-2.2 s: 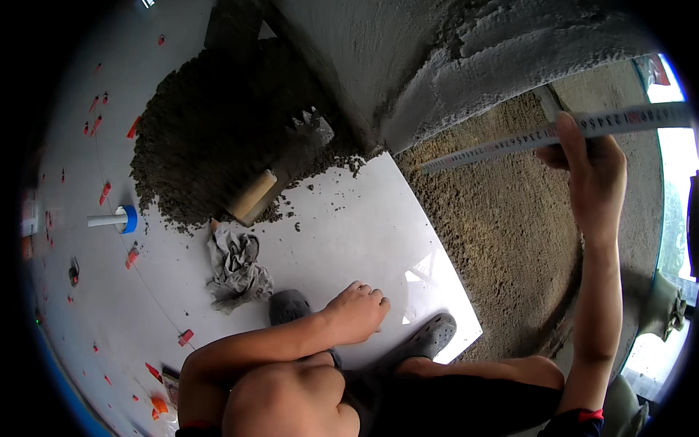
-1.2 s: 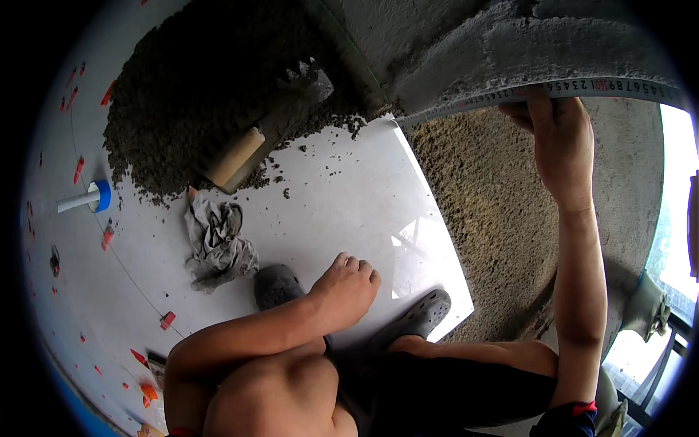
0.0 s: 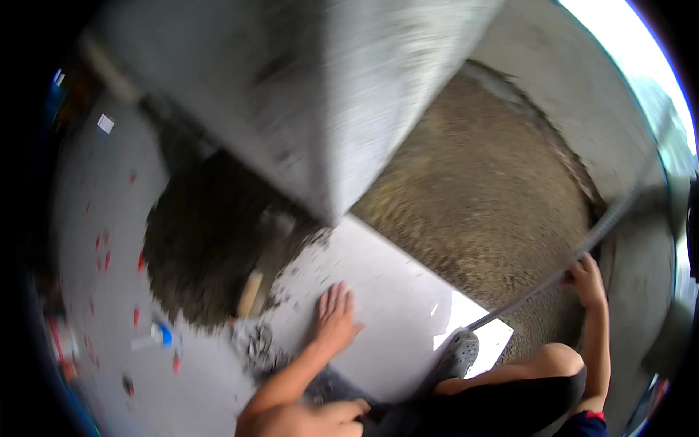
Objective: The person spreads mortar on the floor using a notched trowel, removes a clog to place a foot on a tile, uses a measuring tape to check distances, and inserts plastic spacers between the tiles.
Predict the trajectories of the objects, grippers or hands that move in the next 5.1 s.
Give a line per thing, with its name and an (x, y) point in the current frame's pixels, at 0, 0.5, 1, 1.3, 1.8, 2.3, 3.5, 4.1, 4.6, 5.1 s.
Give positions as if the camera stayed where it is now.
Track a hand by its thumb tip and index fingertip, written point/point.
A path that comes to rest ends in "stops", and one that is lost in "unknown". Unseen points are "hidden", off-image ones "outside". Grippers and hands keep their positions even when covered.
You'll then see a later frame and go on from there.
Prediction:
steel measuring tape strip: (579, 253) (469, 219) (435, 189) (435, 183) (432, 188) (434, 183) (424, 165) (432, 168) (435, 177) (434, 174)
left hand: (361, 325)/(348, 295) (380, 340)/(376, 342) (384, 285)/(372, 291) (380, 276)/(368, 276) (381, 275)/(367, 275) (380, 275)/(365, 273) (354, 275)/(342, 276) (374, 265)/(359, 269) (382, 263)/(369, 266) (376, 264)/(363, 269)
right hand: (570, 256)/(568, 260) (438, 274)/(433, 279) (427, 231)/(422, 238) (415, 300)/(413, 304) (412, 313)/(412, 320) (397, 320)/(389, 325) (378, 341)/(375, 339) (388, 345)/(384, 340) (404, 342)/(401, 340) (403, 339)/(402, 339)

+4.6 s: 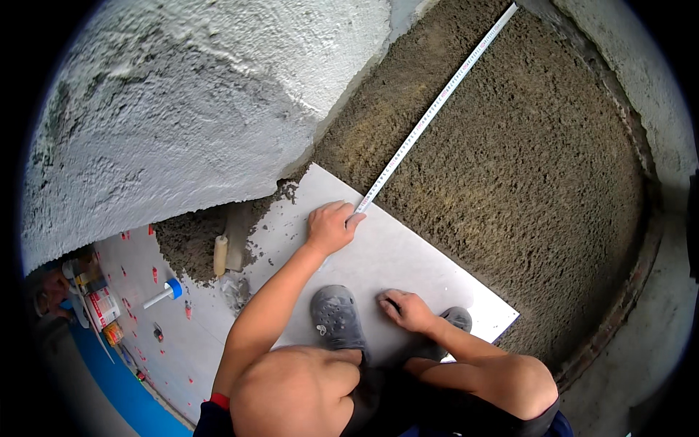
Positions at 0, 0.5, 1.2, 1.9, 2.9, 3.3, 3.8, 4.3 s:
steel measuring tape strip: (433, 111) (434, 107) (530, 145) (588, 181) (220, 264) (200, 239) (221, 223) (253, 217)
left hand: (362, 216)/(347, 220) (358, 216)/(344, 221) (412, 281)/(398, 283) (456, 292)/(436, 284) (311, 255)/(318, 260) (201, 226)/(207, 232) (163, 214)/(165, 208) (399, 292)/(408, 285)
right hand: (386, 305)/(384, 301) (385, 302)/(385, 300) (375, 311)/(375, 307) (406, 299)/(398, 295) (439, 266)/(439, 271) (390, 300)/(388, 293) (408, 312)/(407, 310) (440, 336)/(433, 333)

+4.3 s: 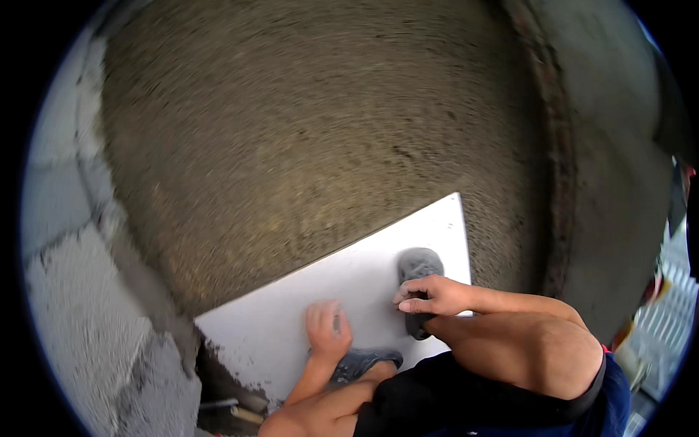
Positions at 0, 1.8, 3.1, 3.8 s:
gray rubber clog: hidden hidden (431, 269) (594, 199)
left hand: (340, 313)/(338, 305) (372, 419)/(365, 405) (439, 388)/(396, 349) (364, 380)/(331, 348)
right hand: (404, 308)/(401, 305) (345, 373)/(328, 370) (470, 255)/(452, 227) (588, 249)/(593, 246)

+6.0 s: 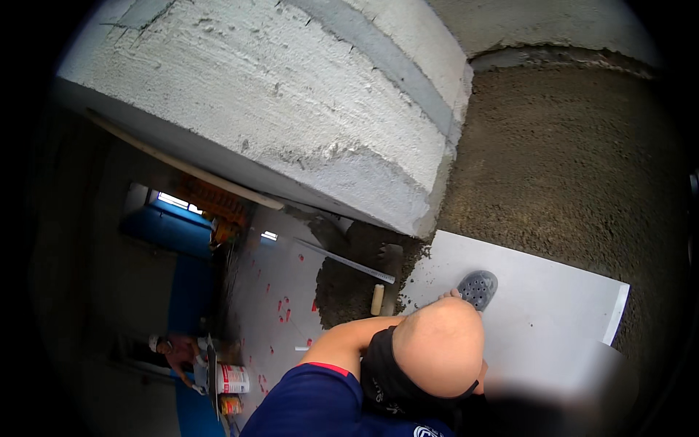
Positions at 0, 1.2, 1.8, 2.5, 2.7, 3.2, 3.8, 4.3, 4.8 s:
left hand: (480, 321)/(455, 294) (479, 312)/(454, 289) (469, 301)/(449, 283) (466, 296)/(450, 282) (464, 294)/(449, 278) (527, 319)/(538, 279) (555, 340)/(587, 304) (517, 392)/(545, 400) (505, 413)/(517, 434)
right hand: (459, 369)/(456, 360) (460, 361)/(460, 349) (621, 297)/(643, 286) (571, 333)/(597, 313) (504, 361)/(516, 340) (510, 369)/(520, 354) (521, 427)/(526, 415) (499, 417)/(502, 417) (443, 434)/outside

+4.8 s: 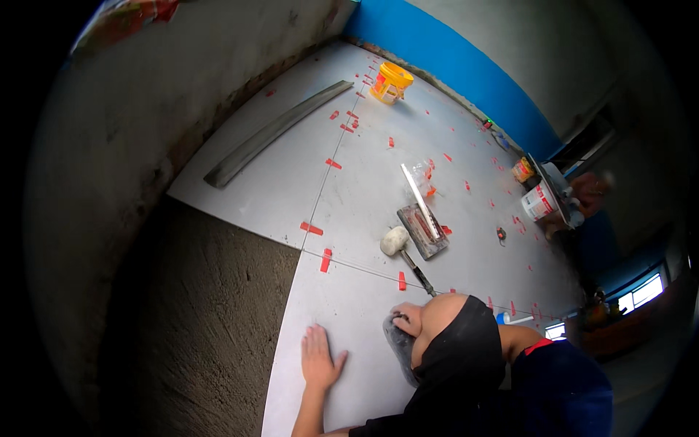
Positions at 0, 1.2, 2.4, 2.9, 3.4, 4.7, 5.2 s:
clear plastic tile spacer: hidden hidden (369, 273) (345, 329) (329, 311) (287, 230) (288, 230)
clear plastic tile spacer: hidden hidden hidden (343, 356) (322, 380) (319, 402) (317, 405)
clear plastic tile spacer: hidden hidden hidden (343, 356) (322, 380) (319, 402) (317, 405)
left hand: (344, 353)/(317, 329) (343, 420)/(335, 419) (359, 374)/(341, 363) (352, 350)/(344, 341) (333, 382)/(322, 367) (331, 404)/(321, 393) (331, 409)/(317, 395)
right hand: (398, 318)/(393, 310) (414, 185)/(417, 181) (365, 273)/(355, 278) (339, 328)/(333, 328) (327, 316)/(327, 318) (284, 231)/(289, 227) (284, 231)/(284, 221)

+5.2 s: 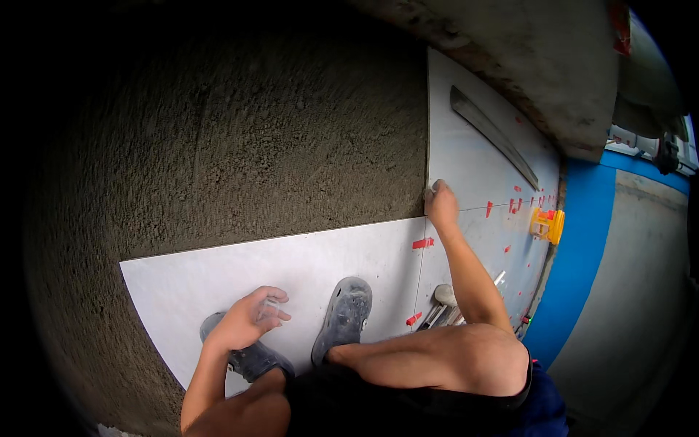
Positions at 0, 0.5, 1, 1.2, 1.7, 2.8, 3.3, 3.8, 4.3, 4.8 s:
clear plastic tile spacer: (271, 305) (314, 299) (441, 119) (439, 78) (424, 56) hidden hidden hidden hidden hidden
clear plastic tile spacer: (271, 305) (305, 305) (262, 319) (248, 342) (242, 346) (293, 311) (400, 212) (390, 220) stops
left hand: (276, 323)/(284, 300) (309, 323)/(320, 277) (273, 324)/(277, 309) (261, 341)/(259, 330) (251, 340)/(248, 331) (298, 311)/(295, 285) (311, 336)/(306, 311) (311, 335)/(305, 310) (294, 326)/(289, 300) (289, 333)/(288, 311)
right hand: (430, 189)/(439, 186) (320, 316)/(319, 304) (438, 119)/(443, 109) (438, 75)/(442, 73) (425, 54)/(424, 39) (306, 320)/(302, 310) (403, 217)/(401, 212) (395, 231)/(391, 222) (401, 227)/(399, 225) (398, 282)/(400, 274)

